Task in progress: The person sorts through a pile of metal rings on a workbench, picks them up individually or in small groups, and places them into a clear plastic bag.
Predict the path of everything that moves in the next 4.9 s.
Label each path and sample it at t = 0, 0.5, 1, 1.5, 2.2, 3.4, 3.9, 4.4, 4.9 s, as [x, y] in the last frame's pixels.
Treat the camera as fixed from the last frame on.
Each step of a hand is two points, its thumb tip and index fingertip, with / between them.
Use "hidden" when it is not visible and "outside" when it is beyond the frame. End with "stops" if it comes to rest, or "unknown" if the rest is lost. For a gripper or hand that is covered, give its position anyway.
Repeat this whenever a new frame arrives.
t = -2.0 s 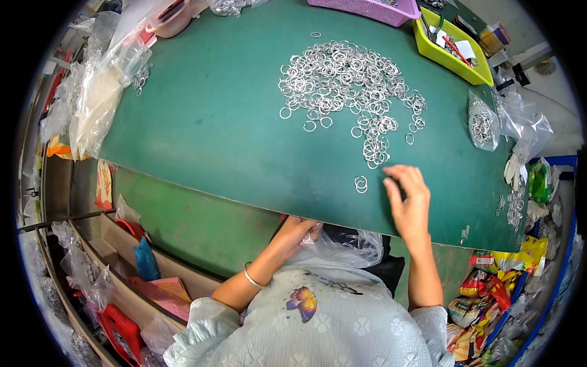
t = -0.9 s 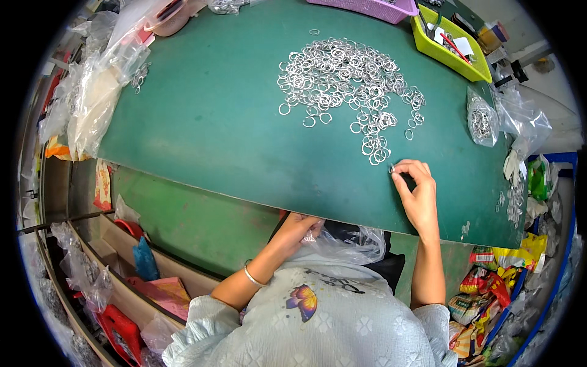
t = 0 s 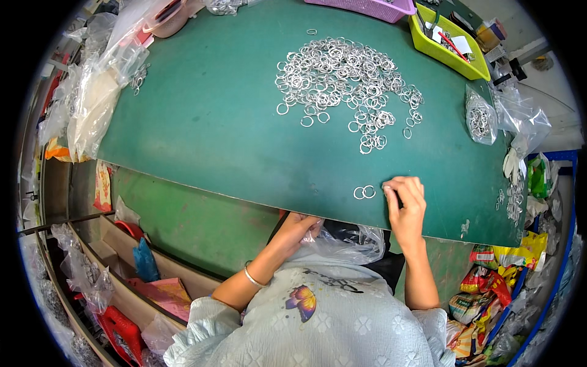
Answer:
clear plastic bag: [345, 244] [330, 246] [346, 243] [325, 245] [334, 244] [346, 244] [348, 244] [348, 244] [332, 243]
pair of metal rings: [364, 193] [351, 203] hidden hidden hidden hidden hidden hidden hidden
metal ring: hidden hidden hidden hidden hidden [384, 176] [392, 162] stops
right hand: [385, 190]/[388, 185] [346, 240]/[351, 206] [412, 181]/[424, 159] [342, 264]/[340, 238] [356, 244]/[365, 203] [387, 182]/[393, 173] [406, 175]/[403, 165] [404, 181]/[408, 158] [351, 264]/[354, 232]

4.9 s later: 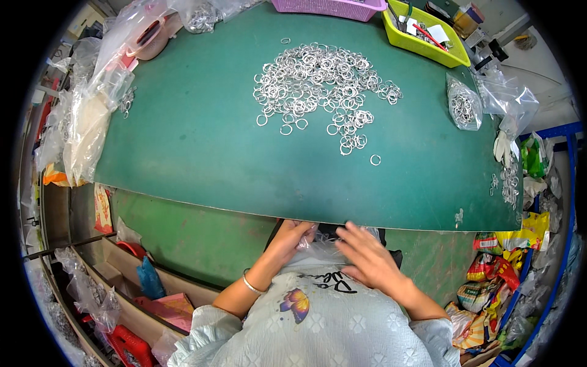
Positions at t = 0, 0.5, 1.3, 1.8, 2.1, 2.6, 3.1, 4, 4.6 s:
clear plastic bag: [326, 246] [335, 246] [342, 245] [337, 244] [332, 245] [342, 244] [343, 244] [342, 244] [334, 248]
metal ring: [375, 160] [351, 190] hidden hidden hidden hidden hidden hidden hidden
right hand: [345, 264]/[344, 232] [352, 202]/[355, 172] [358, 194]/[363, 173] [344, 208]/[347, 181] [342, 221]/[347, 188] [348, 166]/[352, 141] [381, 170]/[381, 154] [344, 161]/[347, 133] [330, 222]/[325, 188]

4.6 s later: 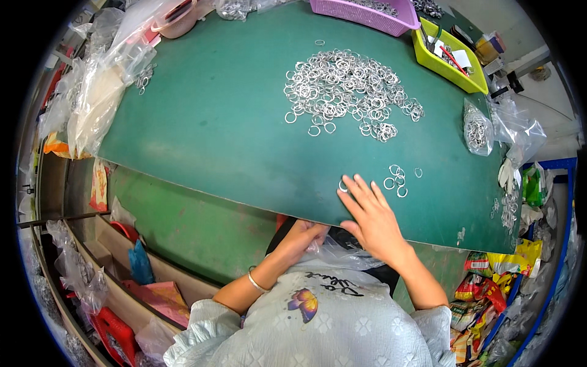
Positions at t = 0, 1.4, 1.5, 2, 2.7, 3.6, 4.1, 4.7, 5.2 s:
clear plastic bag: [341, 252] [329, 252] [330, 253] [348, 248] [348, 249] [348, 247] [335, 252] [343, 251] [342, 250]
right hand: [343, 227]/[342, 193] [342, 264]/[336, 228] [342, 275]/[335, 248] [313, 141]/[315, 111] [366, 172]/[366, 148] [388, 217]/[392, 196] [355, 251]/[358, 217] [376, 225]/[388, 199] [369, 234]/[377, 212]

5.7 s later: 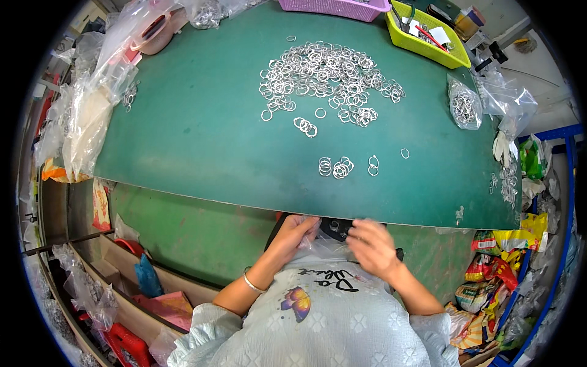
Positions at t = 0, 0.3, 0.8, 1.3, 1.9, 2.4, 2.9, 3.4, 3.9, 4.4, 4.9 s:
clear plastic bag: [328, 242] [340, 239] [325, 237] [319, 238] [147, 134] [189, 131] [192, 127] stops
metal ring: [320, 113] [320, 113] [320, 113] [320, 113] [320, 113] [320, 113] [328, 118] [404, 156] [401, 155] hidden hidden
small bunch of metal rings: [373, 166] [369, 162] [371, 174] [371, 174] [356, 149] hidden hidden hidden hidden hidden hidden
left hand: [317, 215]/[313, 228] [312, 215]/[309, 225] [309, 216]/[311, 219] [286, 229]/[294, 223] [101, 167]/[109, 159] [177, 148]/[169, 138] [301, 155]/[306, 128] [314, 164]/[322, 142] [277, 141]/[273, 118] [291, 179]/[287, 152] [277, 141]/[282, 120]
right hand: [355, 239]/[354, 230] [369, 185]/[368, 165] [350, 240]/[353, 231] [372, 188]/[378, 172] [359, 152]/[359, 151] [214, 123]/[213, 115] [332, 122]/[330, 113] [406, 158]/[407, 148] [395, 147]/[397, 151] [229, 105]/[219, 105] [314, 148]/[310, 129]

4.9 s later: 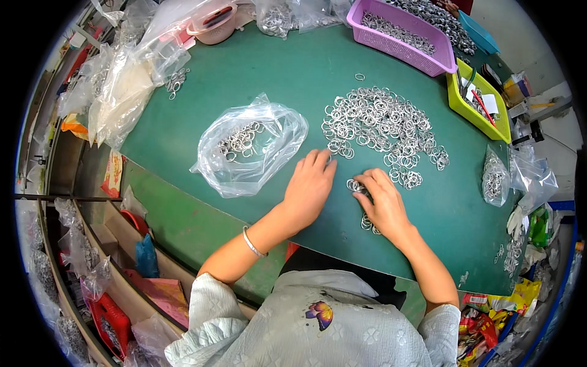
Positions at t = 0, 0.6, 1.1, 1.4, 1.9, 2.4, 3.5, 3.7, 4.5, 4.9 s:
left hand: [325, 180]/[335, 161] [341, 208]/[349, 188] [339, 226]/[343, 205] [334, 230]/[337, 210] [331, 226]/[335, 209] [334, 230]/[336, 211] [324, 223]/[329, 214] [323, 221]/[330, 214] [330, 224]/[336, 217] unknown
right hand: [358, 196]/[359, 178] [392, 191]/[382, 179] [339, 183]/[314, 155] [329, 169]/[310, 141] [372, 199]/[373, 186] [293, 144]/[287, 131] [318, 166]/[316, 148] [344, 201]/[346, 185] [397, 179]/[397, 172] [413, 174]/[410, 175]

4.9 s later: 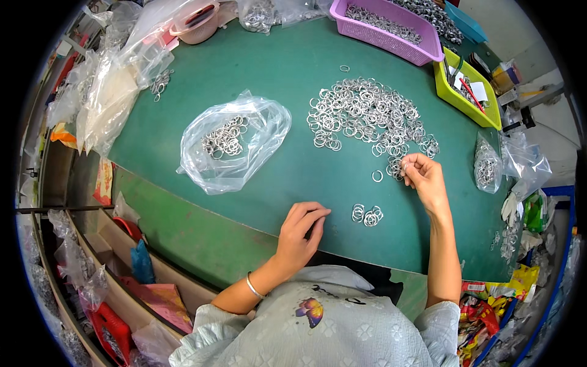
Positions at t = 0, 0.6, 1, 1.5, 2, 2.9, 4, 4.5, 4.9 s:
clear plastic bag: [234, 144] [234, 144] [234, 144] [234, 144] [234, 144] [234, 144] [346, 110] [387, 118] [396, 106]
metal ring: [377, 176] [363, 182] hidden hidden hidden hidden hidden hidden hidden
right hand: [404, 164]/[400, 165] [369, 178]/[365, 178] [284, 141]/[272, 128] [383, 181]/[386, 170] [386, 161]/[385, 156] [348, 169]/[338, 170] [393, 145]/[357, 136] [440, 126]/[430, 126] [445, 100]/[451, 105]

